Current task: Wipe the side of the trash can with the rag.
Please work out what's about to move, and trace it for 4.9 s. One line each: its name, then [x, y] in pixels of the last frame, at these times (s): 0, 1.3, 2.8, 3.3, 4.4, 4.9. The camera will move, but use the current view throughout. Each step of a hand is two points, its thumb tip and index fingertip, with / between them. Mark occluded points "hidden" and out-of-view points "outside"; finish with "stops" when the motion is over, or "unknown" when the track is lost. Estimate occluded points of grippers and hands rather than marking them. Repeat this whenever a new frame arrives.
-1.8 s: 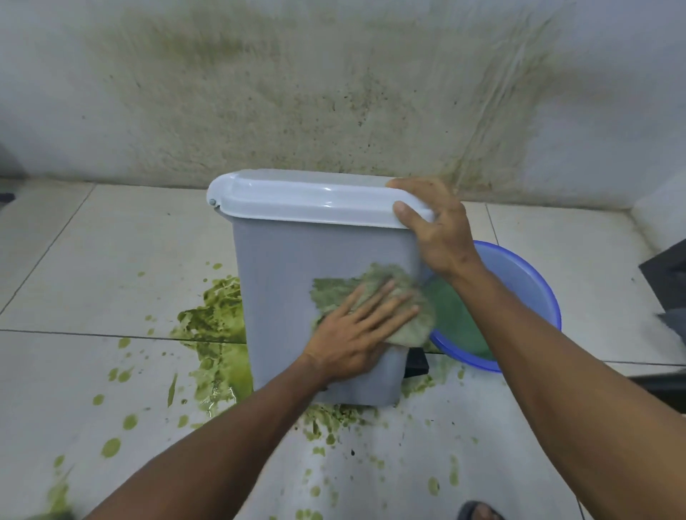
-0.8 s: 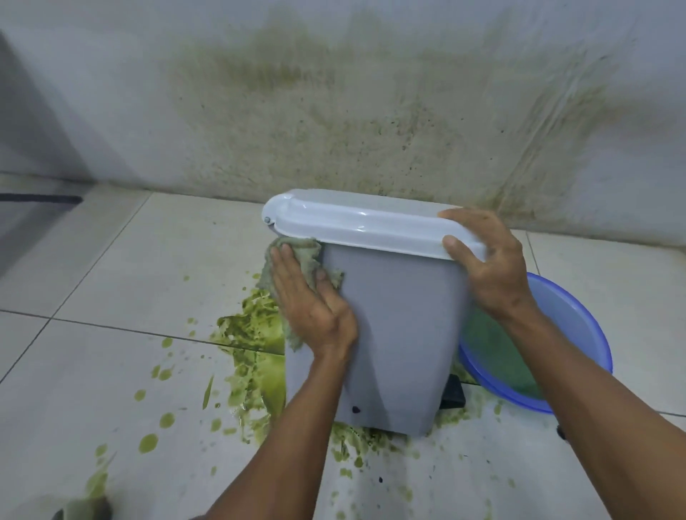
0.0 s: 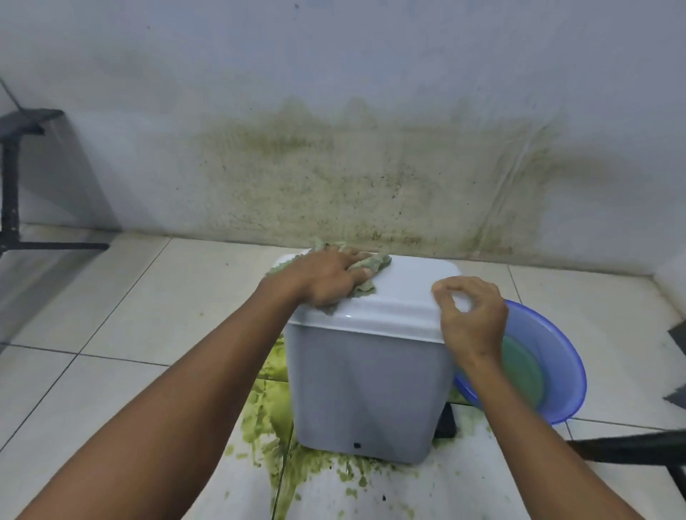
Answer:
gray pedal trash can with white lid: [368, 348] [380, 315] [382, 347] [388, 323] [372, 312] [370, 307]
green rag: [345, 270] [356, 290] [383, 248] [358, 260] [360, 309] [366, 331]
left hand: [372, 267]/[368, 250] [381, 299]/[365, 263] [399, 238]/[395, 257] [374, 291]/[363, 249] [378, 332]/[377, 291] [392, 365]/[399, 317]
right hand: [439, 284]/[433, 287] [411, 264]/[418, 248] [419, 296]/[405, 249] [397, 230]/[396, 217] [388, 222]/[394, 209] [386, 220]/[393, 207]

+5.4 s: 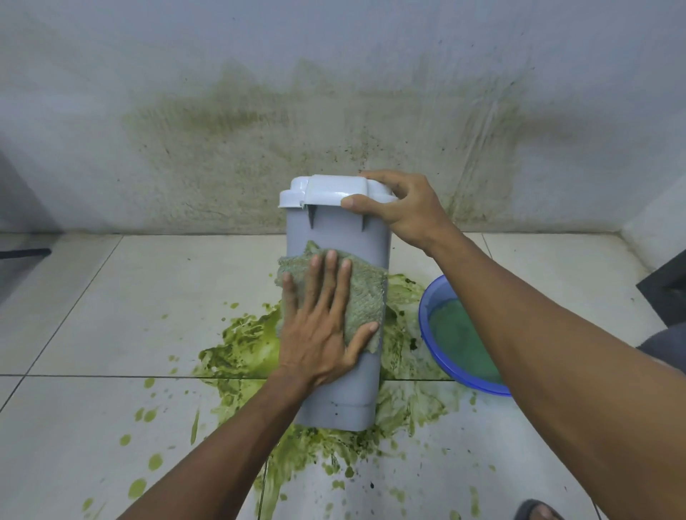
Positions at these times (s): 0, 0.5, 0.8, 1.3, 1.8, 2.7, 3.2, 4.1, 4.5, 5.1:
gray pedal trash can with white lid: [337, 297] [335, 295] [335, 293] [334, 289] [332, 286] [329, 276] [333, 278] [329, 283] [334, 283] [325, 284]
green rag: [337, 292] [339, 277] [340, 358] [340, 353] [335, 319] [293, 353] [281, 312] [276, 365] [314, 269] [331, 320]
left hand: [370, 317]/[338, 259] [370, 305]/[370, 256] [369, 401]/[388, 361] [371, 397]/[386, 355] [369, 353]/[381, 310] [305, 348]/[266, 333] [287, 305]/[274, 293] [269, 352]/[275, 356] [362, 270]/[331, 230] [357, 349]/[371, 312]

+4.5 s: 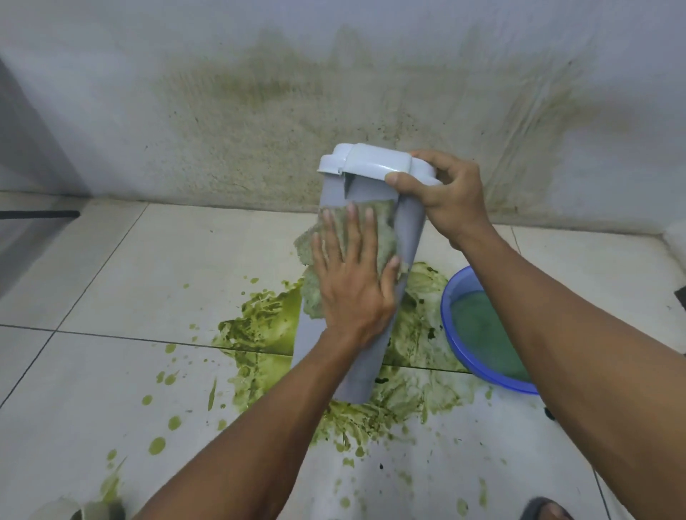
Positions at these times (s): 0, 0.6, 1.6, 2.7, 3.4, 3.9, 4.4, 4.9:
gray pedal trash can with white lid: [364, 265] [356, 265] [360, 257] [366, 313] [377, 290] [388, 292] [380, 311] [374, 301]
green rag: [345, 249] [357, 302] [341, 322] [366, 218] [353, 204] [335, 225] [333, 212] [364, 304]
left hand: [394, 253]/[366, 209] [383, 333]/[399, 298] [352, 352]/[369, 317] [387, 231]/[381, 216] [385, 213]/[369, 181] [365, 231]/[353, 206] [350, 216]/[337, 216] [399, 325]/[392, 283]
right hand: [393, 172]/[403, 161] [384, 169]/[395, 156] [388, 167]/[403, 156] [409, 244]/[407, 246] [387, 352]/[382, 250] [435, 306]/[402, 239] [410, 263]/[409, 210] [409, 233]/[411, 203]

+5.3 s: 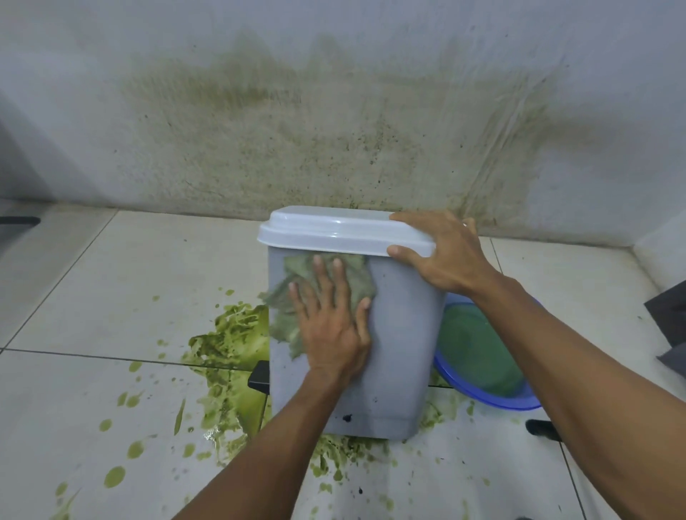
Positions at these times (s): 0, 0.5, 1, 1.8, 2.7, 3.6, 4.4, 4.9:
green rag: [318, 297] [355, 294] [370, 299] [388, 376] [321, 349] [340, 410] [291, 358] [294, 414]
left hand: [361, 292]/[331, 256] [396, 292]/[374, 255] [408, 313]/[404, 275] [403, 412]/[431, 385] [335, 379]/[357, 350] [335, 438]/[378, 421] [314, 349]/[280, 328] [278, 417]/[271, 419]

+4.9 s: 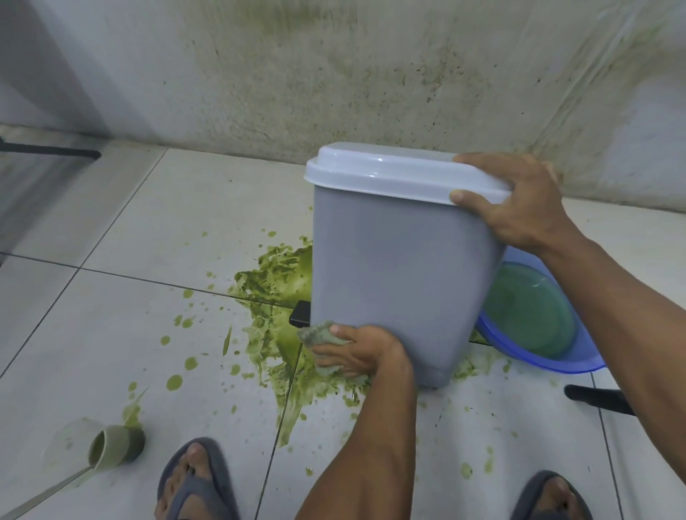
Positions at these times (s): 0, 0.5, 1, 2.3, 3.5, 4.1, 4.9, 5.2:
gray pedal trash can with white lid: [402, 259] [402, 257] [400, 255] [400, 266] [392, 266] [398, 274] [421, 216] [416, 209]
green rag: [332, 348] [405, 346] [412, 262] [291, 225] [354, 200] [358, 206] [419, 194] [415, 159]
left hand: [318, 348]/[310, 351] [418, 323]/[391, 340] [432, 288]/[456, 258] [283, 222]/[300, 216] [368, 217]/[357, 179] [376, 209]/[375, 185] [449, 234]/[465, 192] [416, 192]/[434, 151]
right hand: [456, 186]/[459, 156] [456, 185]/[457, 155] [453, 183]/[461, 151] [457, 201]/[458, 167] [473, 234]/[465, 165] [406, 315]/[389, 226] [446, 97]/[449, 82] [440, 89]/[444, 77]

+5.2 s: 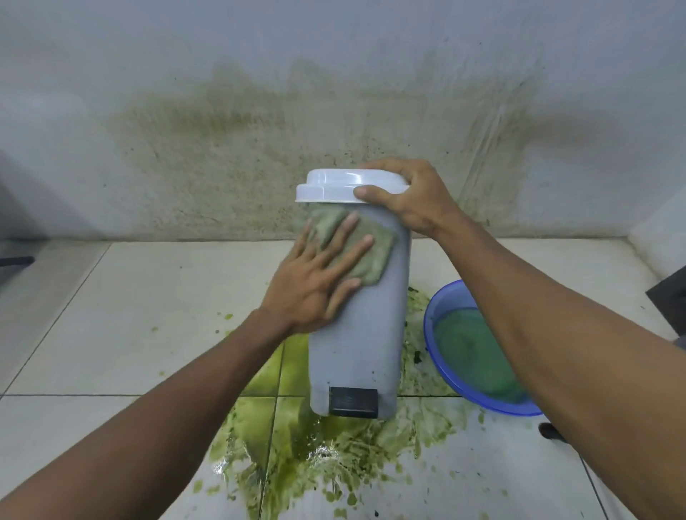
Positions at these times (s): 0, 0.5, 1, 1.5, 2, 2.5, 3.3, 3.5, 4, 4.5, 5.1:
gray pedal trash can with white lid: [357, 289] [357, 288] [359, 288] [359, 280] [359, 270] [361, 273] [360, 272] [364, 271] [361, 273] [356, 276] [354, 282]
green rag: [348, 244] [337, 328] [344, 350] [350, 330] [324, 332] [300, 360] [308, 316] [308, 275] [310, 267] [374, 287] [321, 265]
left hand: [354, 274]/[363, 235] [328, 351]/[358, 330] [311, 363]/[359, 366] [350, 361]/[381, 336] [316, 355]/[331, 329] [274, 390]/[312, 355] [311, 331]/[296, 297] [307, 284]/[296, 254] [307, 261]/[302, 238] [373, 318]/[401, 298] [341, 280]/[318, 239]
right hand: [357, 187]/[360, 174] [360, 187]/[362, 172] [363, 189]/[365, 175] [368, 183]/[370, 168] [368, 172]/[372, 161] [369, 176]/[373, 164] [369, 176]/[374, 166] [370, 175]/[375, 164] [366, 176]/[372, 166] [365, 180]/[371, 167] [361, 185]/[368, 170]

